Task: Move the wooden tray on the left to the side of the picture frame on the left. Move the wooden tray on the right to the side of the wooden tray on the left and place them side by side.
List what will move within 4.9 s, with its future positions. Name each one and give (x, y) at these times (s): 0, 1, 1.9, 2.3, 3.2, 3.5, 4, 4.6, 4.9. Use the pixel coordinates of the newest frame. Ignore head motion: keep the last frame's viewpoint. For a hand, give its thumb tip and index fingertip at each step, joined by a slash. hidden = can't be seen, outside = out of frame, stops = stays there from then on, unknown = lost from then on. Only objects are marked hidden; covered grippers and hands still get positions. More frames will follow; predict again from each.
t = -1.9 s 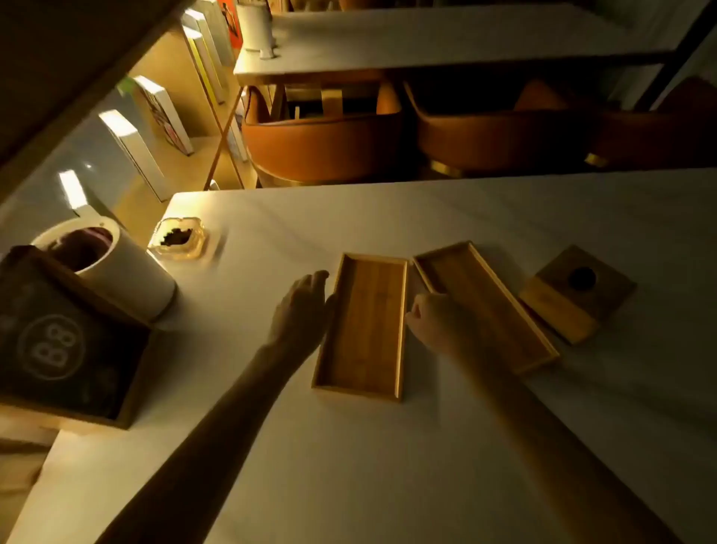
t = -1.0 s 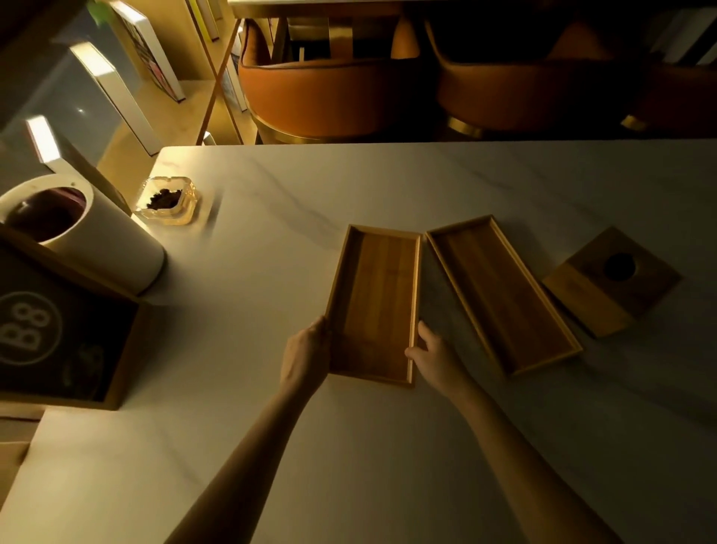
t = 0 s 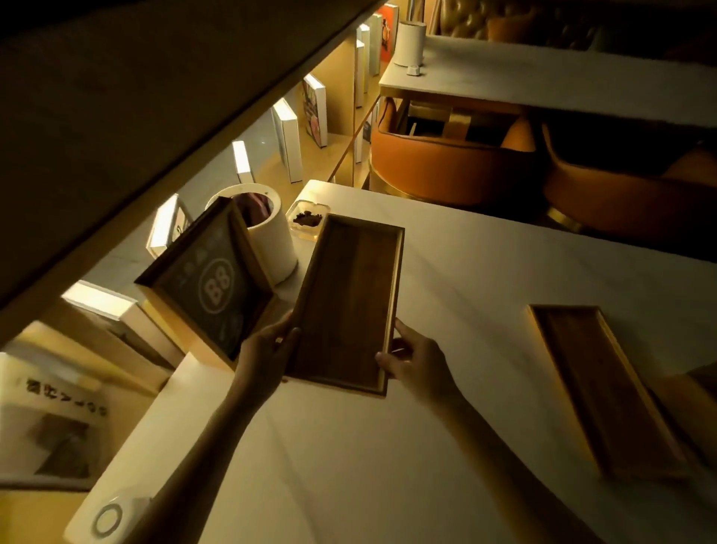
rectangular wooden tray: (348, 303) (311, 330) (314, 329) (314, 328) (307, 324) stops
left hand: (294, 330)/(299, 306) (254, 354)/(259, 338) (308, 371)/(269, 341) (294, 380)/(268, 347) (289, 380)/(258, 354) (289, 382)/(263, 354) (407, 360)/(395, 372) (593, 411)/(563, 360) (604, 436)/(562, 391)
right hand: (376, 351)/(391, 317) (329, 369)/(347, 341) (327, 367)/(333, 363) (327, 368)/(334, 353) (317, 367)/(325, 356) (325, 370)/(332, 368) (449, 358)/(446, 350) (682, 435)/(688, 408) (664, 452)/(682, 426)

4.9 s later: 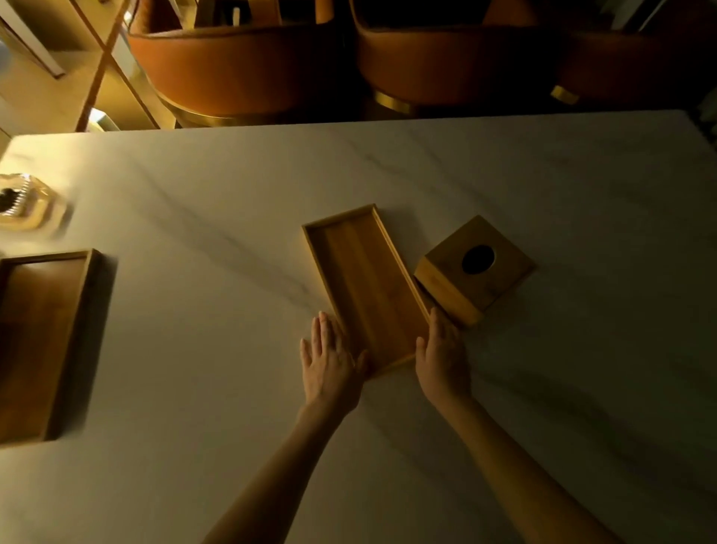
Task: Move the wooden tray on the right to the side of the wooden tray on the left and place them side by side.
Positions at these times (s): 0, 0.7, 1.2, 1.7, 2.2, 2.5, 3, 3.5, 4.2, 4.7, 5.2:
rectangular wooden tray: (369, 287) (355, 288) (282, 268) (157, 300) (153, 326) (153, 326) (143, 326) (144, 327) (143, 328) (134, 332) (131, 333)
left hand: (366, 343)/(331, 312) (327, 351)/(313, 316) (232, 353)/(225, 304) (73, 400)/(72, 349) (74, 410)/(78, 365) (78, 405)/(77, 367) (68, 405)/(83, 384) (102, 411)/(94, 383) (23, 443)/(45, 400) (42, 441)/(41, 400) (43, 441)/(59, 402)
right hand: (420, 335)/(436, 304) (405, 333)/(408, 313) (336, 323)/(331, 303) (201, 356)/(206, 333) (179, 373)/(204, 349) (184, 374)/(203, 352) (177, 373)/(192, 350) (176, 376)/(190, 354) (176, 384)/(188, 349) (168, 390)/(181, 357) (167, 389)/(180, 356)

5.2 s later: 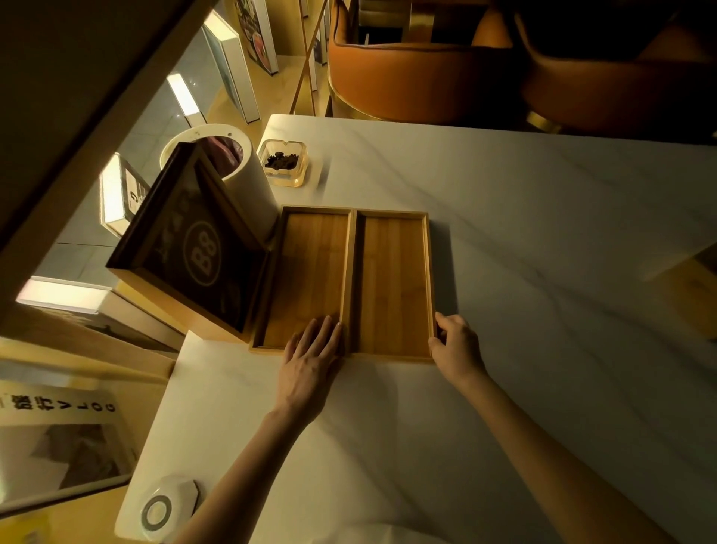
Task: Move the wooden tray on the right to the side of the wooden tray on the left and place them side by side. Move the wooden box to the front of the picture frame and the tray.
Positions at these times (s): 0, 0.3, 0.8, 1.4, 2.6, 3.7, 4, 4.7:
wooden box with oval hole: (692, 292) (692, 292) (692, 292) (692, 292) (669, 288) (512, 234) (406, 272) (269, 376)
left hand: (344, 356)/(337, 329) (345, 352)/(340, 321) (342, 348)/(338, 317) (400, 309)/(389, 316) outside/(697, 265) (532, 227)/(512, 215) (380, 284)/(367, 274) (184, 413)/(195, 402)
right hand: (435, 336)/(439, 310) (436, 333)/(439, 306) (434, 328)/(438, 302) (464, 307)/(471, 312) outside (669, 220)/(641, 247) (505, 267)/(511, 308) (309, 387)/(311, 393)

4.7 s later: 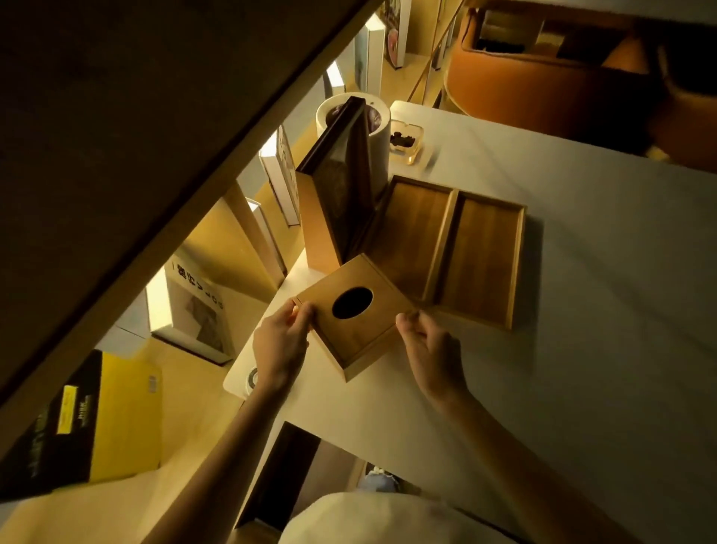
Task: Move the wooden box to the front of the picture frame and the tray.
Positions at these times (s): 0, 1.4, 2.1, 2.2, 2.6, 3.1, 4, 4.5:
wooden box with oval hole: (354, 312) (348, 325) (344, 327) (343, 327) (339, 319) (316, 297) (298, 283) (298, 283)
left hand: (309, 301)/(312, 300) (351, 372)/(323, 330) (364, 381)/(328, 341) (366, 381)/(322, 341) (358, 365)/(314, 334) (329, 339)/(290, 311) (309, 319)/(268, 291) (313, 314)/(272, 284)
right hand: (406, 313)/(401, 322) (389, 361)/(391, 317) (387, 347)/(387, 301) (383, 353)/(382, 307) (373, 350)/(372, 303) (344, 332)/(343, 287) (325, 317)/(324, 274) (325, 312)/(322, 272)

